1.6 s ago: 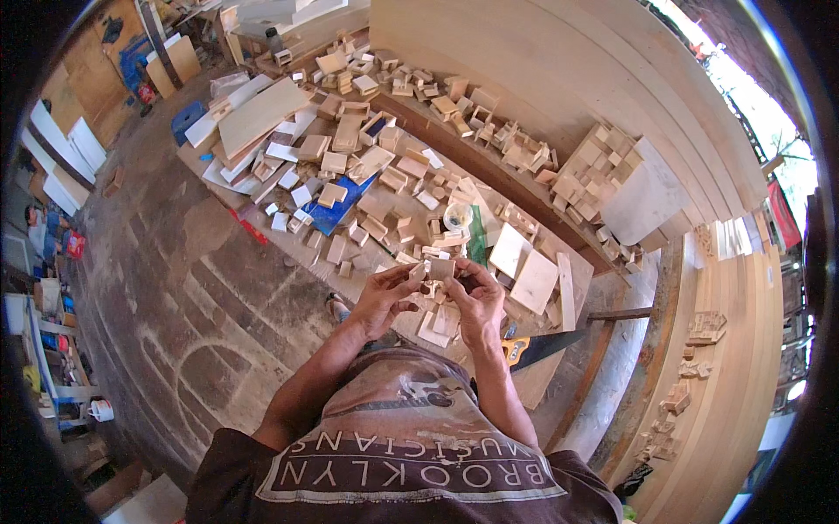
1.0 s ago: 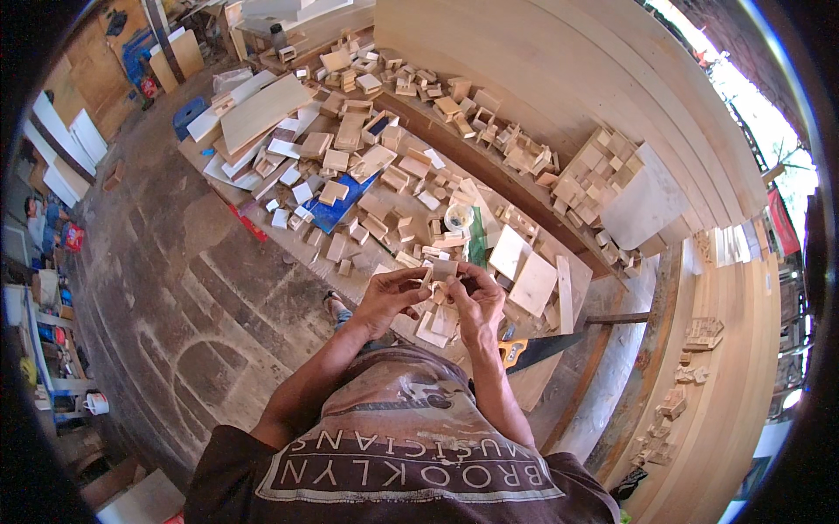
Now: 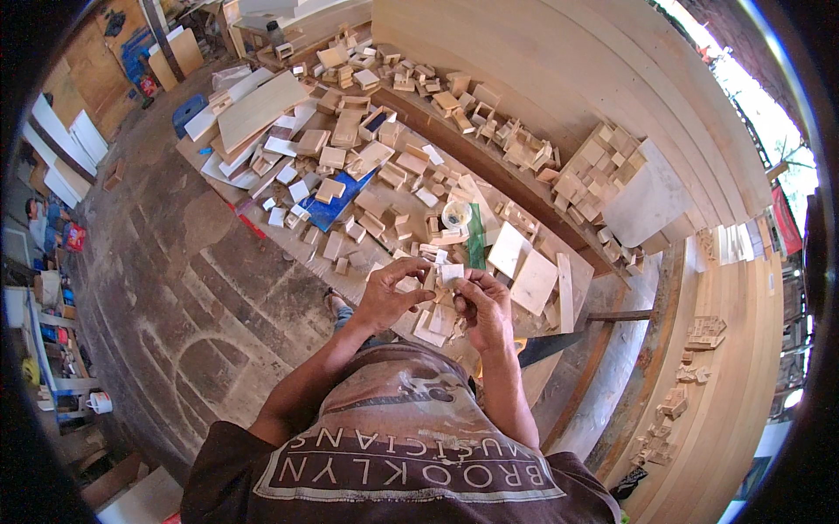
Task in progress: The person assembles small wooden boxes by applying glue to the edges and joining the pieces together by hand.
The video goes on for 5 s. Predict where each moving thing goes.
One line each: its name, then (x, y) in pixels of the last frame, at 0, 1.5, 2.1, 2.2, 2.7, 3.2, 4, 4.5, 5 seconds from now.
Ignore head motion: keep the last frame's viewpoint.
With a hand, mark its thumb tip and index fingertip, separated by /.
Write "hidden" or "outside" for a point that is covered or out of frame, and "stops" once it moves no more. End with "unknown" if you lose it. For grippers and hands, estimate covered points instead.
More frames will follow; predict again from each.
small partly built wooden box: (430, 279) (430, 275) (439, 266) (438, 265) (422, 252) (414, 242) (431, 245) stops
small square wooden panel: (452, 272) (450, 282) (449, 269) (448, 267) (427, 253) (419, 242) hidden hidden hidden
left hand: (433, 298)/(432, 266) (431, 293)/(430, 265) (440, 286)/(436, 251) (441, 287)/(438, 251) (427, 269)/(420, 237) (418, 256)/(411, 228) (439, 260)/(438, 251) (441, 260)/(438, 252) (428, 258)/(436, 247)
right hand: (461, 280)/(459, 276) (460, 294)/(456, 283) (460, 273)/(451, 277) (455, 275)/(447, 275) (472, 265)/(472, 253) (466, 215)/(470, 217) (462, 218)/(467, 224) (463, 215)/(467, 217) (459, 214)/(463, 216)

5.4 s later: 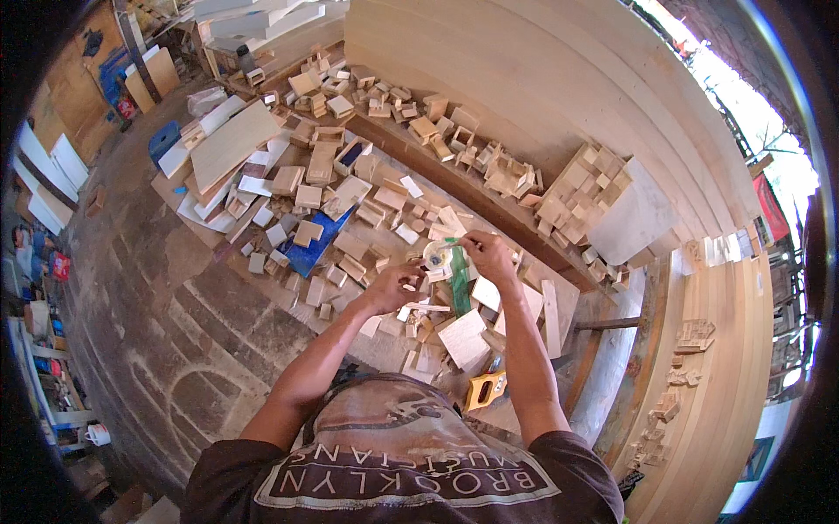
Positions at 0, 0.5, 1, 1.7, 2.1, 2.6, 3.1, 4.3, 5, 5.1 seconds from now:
small partly built wooden box: (409, 284) (423, 297) (422, 304) (409, 294) (418, 289) (413, 299) (426, 292) (415, 279) hidden hidden
thin wooden glue stick: (448, 245) (438, 289) (446, 285) (425, 297) (426, 298) (419, 300) (438, 290) (435, 253) hidden hidden
left hand: (424, 297)/(428, 275) (421, 316)/(426, 286) (416, 322)/(425, 298) (396, 287)/(411, 286) (401, 280)/(423, 280) (398, 276)/(416, 280) (414, 289)/(428, 287) (424, 292)/(428, 255) (433, 297)/(441, 262) (433, 298)/(441, 262)
right hand: (463, 241)/(464, 241) (455, 293)/(451, 286) (466, 286)/(463, 281) (429, 310)/(430, 304) (436, 311)/(439, 306) (430, 317)/(434, 311) (453, 301)/(452, 292) (447, 257)/(445, 256) (454, 264)/(454, 260) (454, 264)/(454, 260)

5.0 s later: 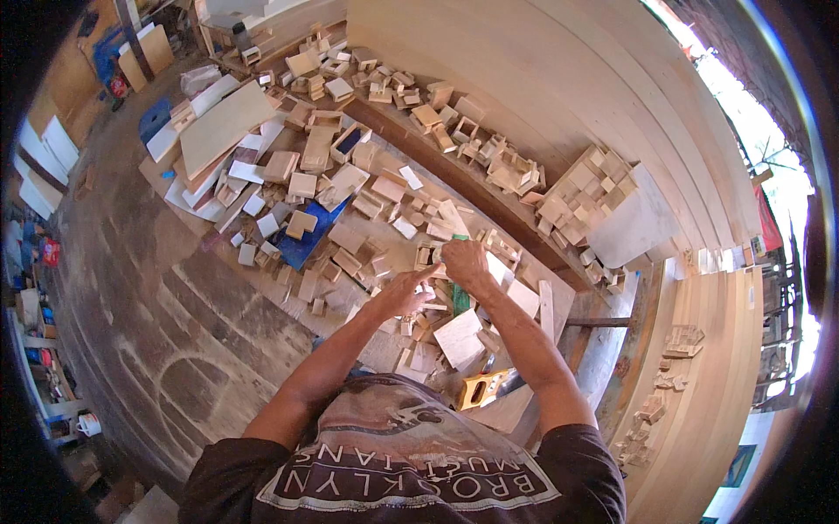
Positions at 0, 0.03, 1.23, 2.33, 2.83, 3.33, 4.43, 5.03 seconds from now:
thin wooden glue stick: hidden hidden hidden (456, 273) (444, 275) (436, 281) stops
left hand: (430, 295)/(441, 260) (430, 296)/(440, 260) (429, 302)/(445, 267) (416, 276)/(421, 256) stops
right hand: (453, 261)/(453, 257) (453, 261)/(453, 257) (448, 259)/(449, 255) (469, 282)/(468, 279) (451, 295)/(452, 288) (446, 298)/(448, 292) (456, 295)/(459, 289) (458, 292)/(459, 284)

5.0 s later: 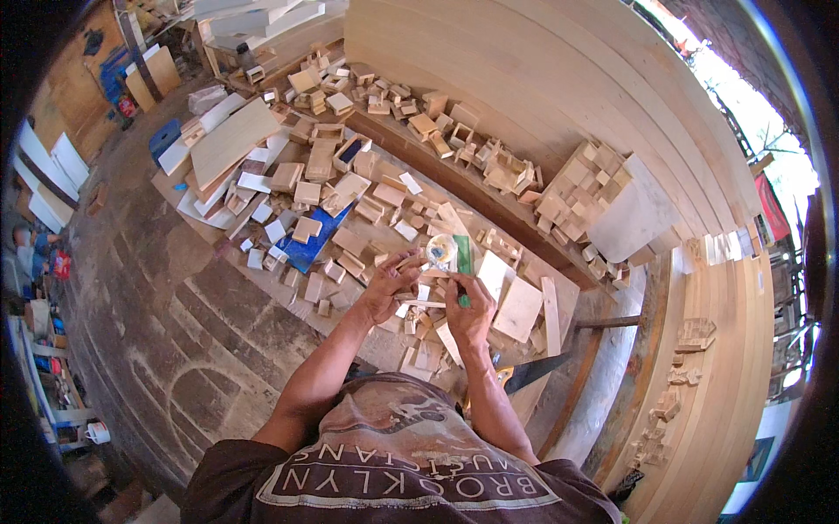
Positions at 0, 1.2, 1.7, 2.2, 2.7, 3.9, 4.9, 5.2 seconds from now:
small partly built wooden box: (425, 265) (397, 260) (403, 256) (407, 270) (396, 287) (369, 303) (355, 324) (341, 330)
small square wooden panel: hidden hidden (399, 291) (424, 285) (407, 289) (375, 304) (361, 325) (354, 331)
thin wooden glue stick: (437, 274) (443, 243) hidden hidden hidden hidden hidden hidden
left hand: (414, 273)/(418, 252) (386, 266)/(391, 252) (393, 260)/(399, 250) (398, 283)/(397, 262) (391, 304)/(390, 278) (364, 318)/(369, 291) (355, 340)/(360, 316) (350, 349)/(357, 319)
right hand: (455, 284)/(456, 275) (449, 254)/(449, 250) (389, 301)/(409, 283) (423, 299)/(430, 275) (411, 304)/(416, 287) (372, 321)/(379, 308) (370, 330)/(373, 316) (365, 334)/(366, 322)

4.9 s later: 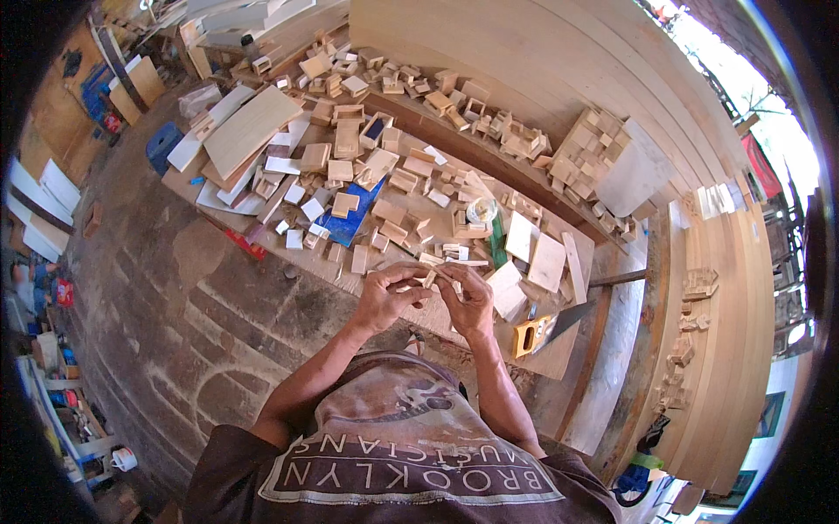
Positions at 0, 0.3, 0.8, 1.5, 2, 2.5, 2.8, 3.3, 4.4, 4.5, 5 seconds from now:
small partly built wooden box: (425, 279) (413, 286) (409, 290) (406, 309) (375, 312) (390, 318) (391, 311) (388, 302) (393, 297) stops
small square wooden panel: (431, 279) (426, 285) (421, 289) (408, 312) (378, 314) (393, 319) (394, 312) (389, 302) (394, 298) stops
left hand: (429, 293)/(429, 271) (427, 302)/(430, 272) (420, 307)/(424, 281) (397, 320)/(404, 302) (386, 318)/(384, 301) (389, 311)/(388, 311) (392, 308)/(390, 310) (380, 305)/(385, 298) stops
right hand: (439, 283)/(441, 269) (435, 287)/(435, 275) (428, 295)/(431, 281) (412, 325)/(414, 320) (407, 328)/(410, 320) (402, 325)/(406, 311) (403, 318)/(406, 309) (397, 312)/(398, 303) stops

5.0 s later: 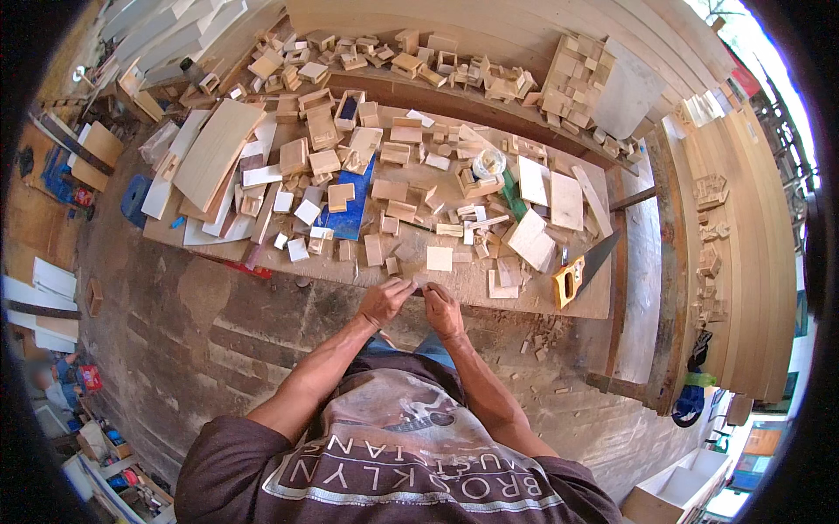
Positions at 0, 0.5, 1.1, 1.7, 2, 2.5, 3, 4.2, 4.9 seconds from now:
small partly built wooden box: (419, 280) (420, 282) (411, 287) (417, 284) (444, 258) (470, 198) (473, 196) (476, 207) (479, 206)
small square wooden panel: (421, 280) (421, 282) (414, 287) (421, 283) (448, 257) (475, 195) hidden (479, 206) (481, 205)
left hand: (404, 296)/(413, 284) (404, 296)/(413, 285) (406, 295)/(403, 288) (416, 284)/(414, 281) (442, 259)/(440, 256) (474, 204)/(462, 193) (487, 207)/(482, 189) (491, 219)/(490, 204) (494, 215)/(488, 200)
right hand: (426, 293)/(426, 291) (428, 295)/(428, 292) (428, 295)/(429, 288) (432, 294)/(432, 286) (457, 267)/(458, 259) (502, 170)/(497, 159) (486, 169)/(485, 168) (492, 166)/(492, 166) (502, 160)/(501, 159)

